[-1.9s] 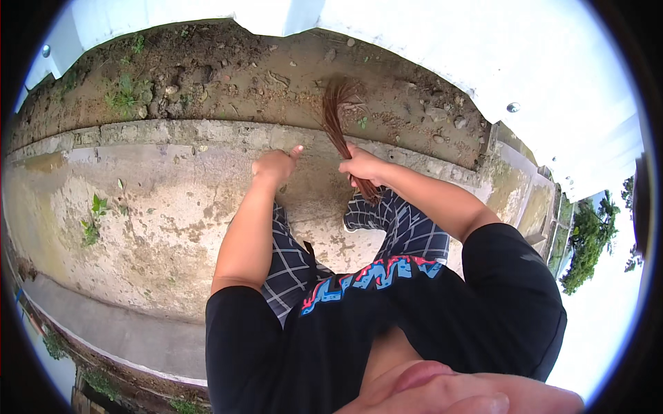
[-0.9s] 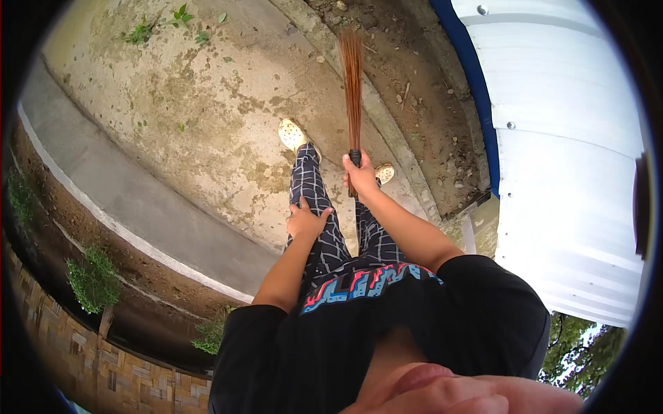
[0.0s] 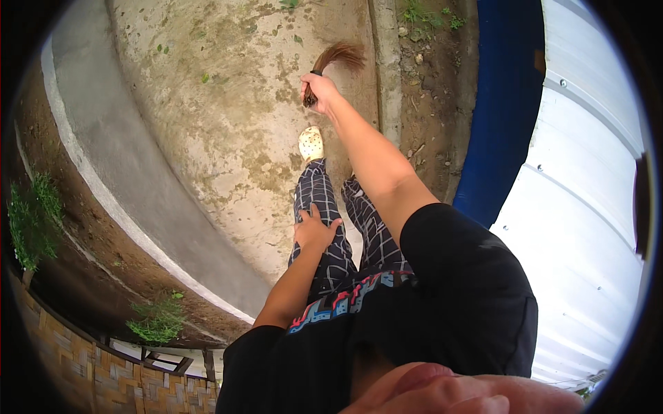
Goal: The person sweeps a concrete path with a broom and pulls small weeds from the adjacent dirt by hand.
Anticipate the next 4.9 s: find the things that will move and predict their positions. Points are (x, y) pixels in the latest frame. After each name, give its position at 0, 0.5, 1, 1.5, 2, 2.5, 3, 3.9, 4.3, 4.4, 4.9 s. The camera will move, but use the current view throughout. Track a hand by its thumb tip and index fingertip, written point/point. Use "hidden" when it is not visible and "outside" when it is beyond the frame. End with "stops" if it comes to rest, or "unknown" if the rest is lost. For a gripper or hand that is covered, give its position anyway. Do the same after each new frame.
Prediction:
brown stick broom: (324, 60) (322, 86) (337, 97) (303, 40) (260, 110) (220, 122) (163, 121) outside outside outside outside
left hand: (339, 220)/(310, 204) (353, 192)/(321, 182) (359, 179)/(328, 180) (370, 170)/(321, 168) (359, 161)/(305, 150) (319, 164)/(274, 154) (289, 154)/(256, 149) (257, 103)/(231, 115) (195, 55)/(171, 76) (173, 47)/(150, 75) (162, 35)/(141, 33)
right hand: (302, 77)/(304, 81) (356, 99)/(354, 93) (377, 106)/(370, 98) (337, 43)/(334, 38) (293, 107)/(288, 102) (264, 107)/(258, 98) (199, 122)/(200, 111) outside outside outside outside

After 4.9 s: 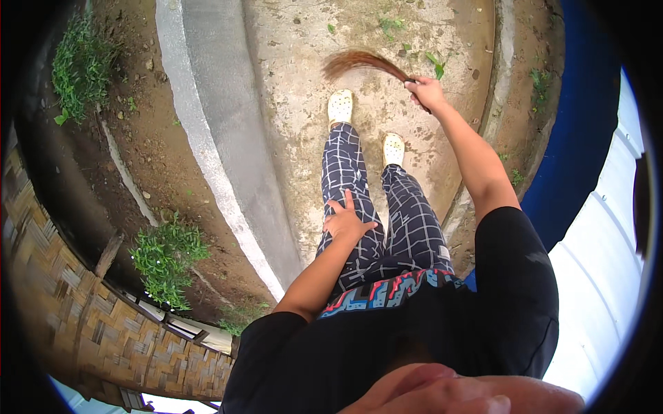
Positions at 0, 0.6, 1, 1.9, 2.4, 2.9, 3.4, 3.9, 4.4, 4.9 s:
brown stick broom: (375, 62) (342, 12) (342, 49) (424, 129) (461, 141) (480, 93) (476, 17) outside (505, 13) (516, 22)
left hand: (375, 228)/(344, 190) (352, 211)/(327, 176) (348, 202)/(325, 166) (357, 198)/(339, 158) (363, 197)/(350, 158) (472, 140)/(453, 139) (489, 72)/(483, 69) (494, 3)/(491, 7) (502, 14)/(503, 20) (514, 24)/(513, 30)
right hand: (406, 85)/(407, 78) (351, 30)/(359, 24) (371, 71)/(376, 65) (397, 140)/(401, 140) (441, 140)/(440, 141) (456, 164)/(464, 150) (506, 117)/(506, 115) (521, 64)/(527, 56) (527, 70)/(525, 70) (513, 78)/(515, 78)

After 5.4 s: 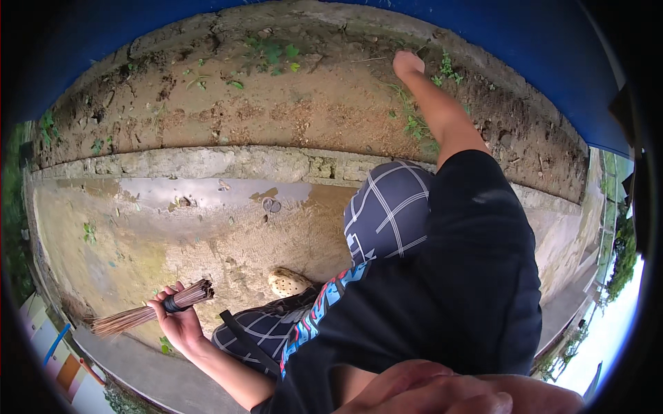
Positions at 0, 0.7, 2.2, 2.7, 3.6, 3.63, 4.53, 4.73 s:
brown stick broom: (153, 309) (170, 305) (174, 296) (177, 289) stops
grassy weed clump: (415, 125) (415, 125) (415, 125) (434, 146) (438, 141) (439, 140) (440, 129) (448, 108)
left hand: (147, 302)/(156, 298) (159, 302)/(167, 296) (158, 291)/(169, 285) (158, 285)/(172, 277) stops
right hand: (400, 59)/(399, 58) (463, 67)/(467, 64) (408, 125)/(420, 123) (434, 142)/(438, 140) (455, 131)/(455, 129) (455, 130)/(456, 129) (443, 125)/(452, 128) (458, 104)/(458, 111)

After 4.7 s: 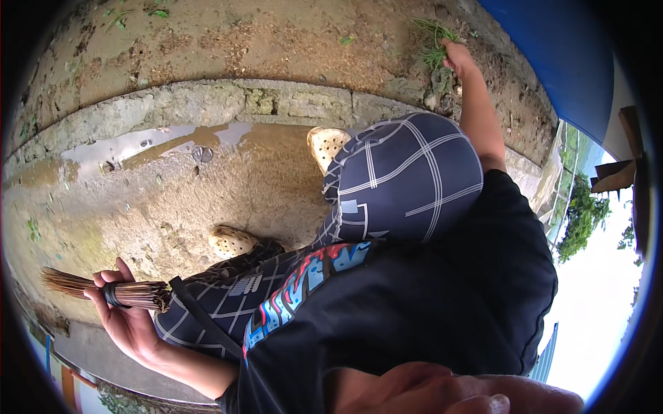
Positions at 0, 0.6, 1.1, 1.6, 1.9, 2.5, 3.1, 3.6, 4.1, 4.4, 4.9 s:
brown stick broom: (106, 292) (106, 285) (110, 316) (114, 310) (147, 300) (135, 268) (126, 233) (152, 317) (26, 236) (248, 295) (182, 328)
grassy weed clump: (437, 43) (432, 64) outside (98, 295) stops
left hand: (87, 292)/(97, 283) (91, 289)/(98, 279) (98, 309)/(103, 300) (108, 296)/(113, 278) (193, 322)/(194, 297) (342, 376)/(303, 358) (316, 375)/(290, 356) (304, 343)/(291, 330) (335, 358)/(328, 326) (338, 359)/(331, 318) (283, 383)/(280, 351)
right hand: (440, 43)/(438, 51) (435, 66)/(440, 64) outside (85, 294)/(83, 262) (215, 328)/(212, 306) (174, 294)/(176, 292) (158, 257)/(159, 260) (175, 319)/(150, 293) (46, 233)/(41, 224) (208, 264)/(208, 255) (152, 304)/(148, 297)

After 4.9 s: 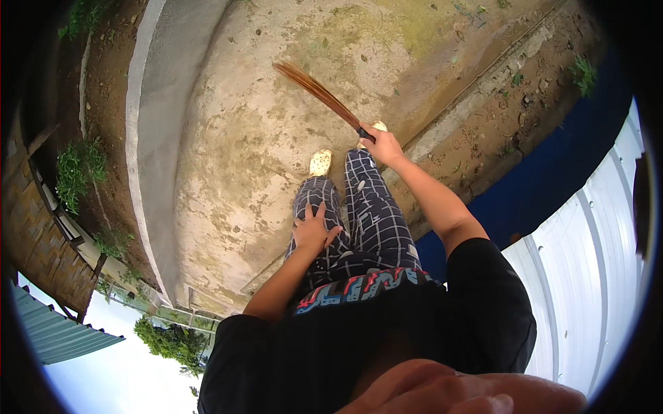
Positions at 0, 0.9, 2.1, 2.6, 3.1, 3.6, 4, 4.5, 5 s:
brown stick broom: (326, 99) (358, 70) outside outside (330, 5) (380, 29) outside outside outside
left hand: (340, 230)/(320, 203) (284, 200)/(273, 178) (280, 149)/(270, 138) (296, 141)/(286, 134) (290, 135)/(281, 124) (286, 112)/(274, 103) (289, 102)/(263, 85) (313, 63)/(288, 29) (320, 25)/(304, 4)
right hand: (369, 135)/(369, 117) (368, 136)/(383, 120) outside outside (387, 17)/(385, 9) (437, 51)/(433, 39) outside outside outside

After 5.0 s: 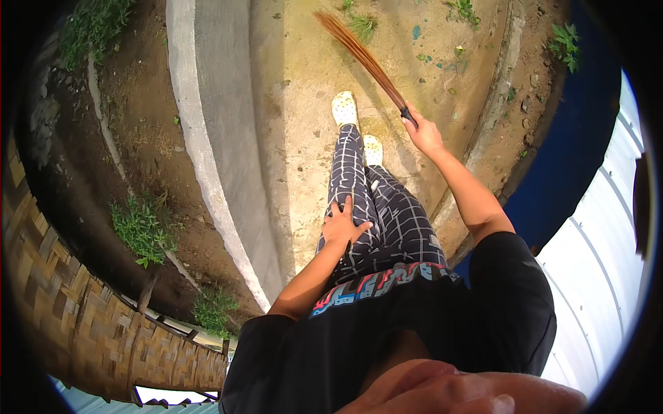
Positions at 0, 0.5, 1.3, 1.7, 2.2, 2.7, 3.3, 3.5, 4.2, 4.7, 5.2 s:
brown stick broom: (368, 64) (344, 43) (326, 65) outside outside outside (445, 96) outside (442, 82) (435, 159) (487, 41)
left hand: (372, 227)/(346, 197) (356, 209)/(334, 181) (201, 12)/(178, 1) (202, 18)/(187, 8) (201, 19)/(192, 10) (207, 26)/(188, 11) (201, 31)/(181, 15) (204, 29)/(187, 16) (297, 18)/outside outside (359, 5)/outside
right hand: (406, 120)/(409, 105) (392, 95)/(396, 76) (373, 71)/(370, 64) outside outside outside (437, 88)/(428, 88) outside (412, 76)/(409, 80) (413, 147)/(406, 153) (457, 69)/(462, 74)

